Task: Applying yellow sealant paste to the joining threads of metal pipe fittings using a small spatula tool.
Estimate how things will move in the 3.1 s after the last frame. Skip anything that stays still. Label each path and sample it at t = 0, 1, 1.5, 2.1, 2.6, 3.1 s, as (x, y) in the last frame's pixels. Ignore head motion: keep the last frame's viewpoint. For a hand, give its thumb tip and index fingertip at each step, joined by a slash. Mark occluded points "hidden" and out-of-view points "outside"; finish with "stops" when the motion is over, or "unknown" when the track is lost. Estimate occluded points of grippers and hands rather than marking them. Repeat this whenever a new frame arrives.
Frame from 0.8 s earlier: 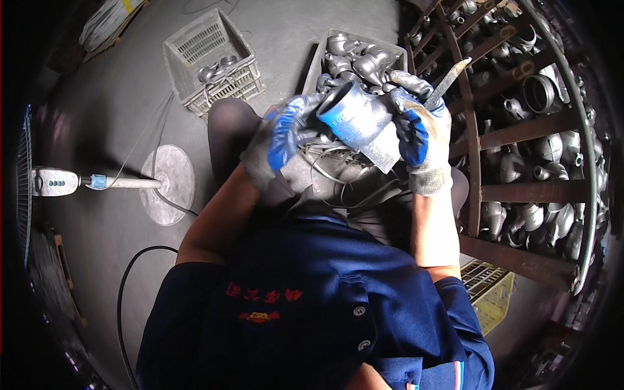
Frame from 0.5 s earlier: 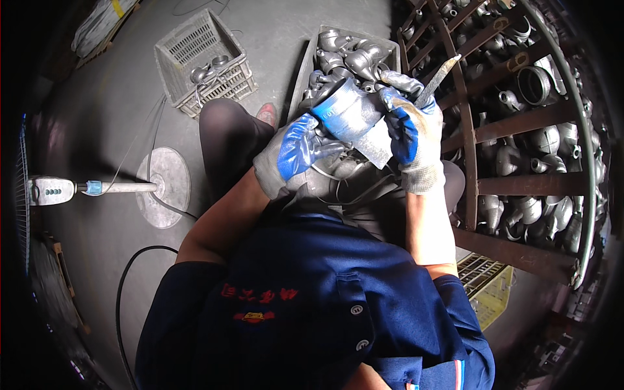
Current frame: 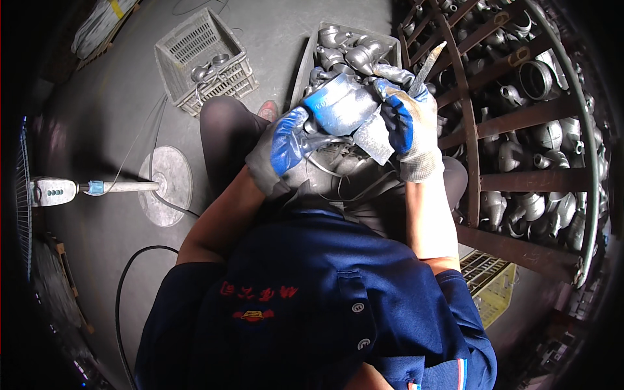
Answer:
blue-tinted metal reducing elbow fitting: (341, 105) (346, 109) (329, 94) (325, 110) (328, 114) (327, 102)
thin metal spatula: (427, 68) (428, 66) (423, 90) (397, 114) (393, 124) (368, 137)
left hand: (302, 98)/(335, 99) (290, 115)/(310, 114) (280, 70)/(318, 61) (300, 67)/(336, 78) (300, 73)/(334, 80) (286, 69)/(323, 59)
right hand: (382, 84)/(382, 72) (389, 81)/(385, 77) (379, 94)/(376, 89) (370, 137)/(373, 121) (366, 146)/(371, 130) (386, 176)/(381, 149)

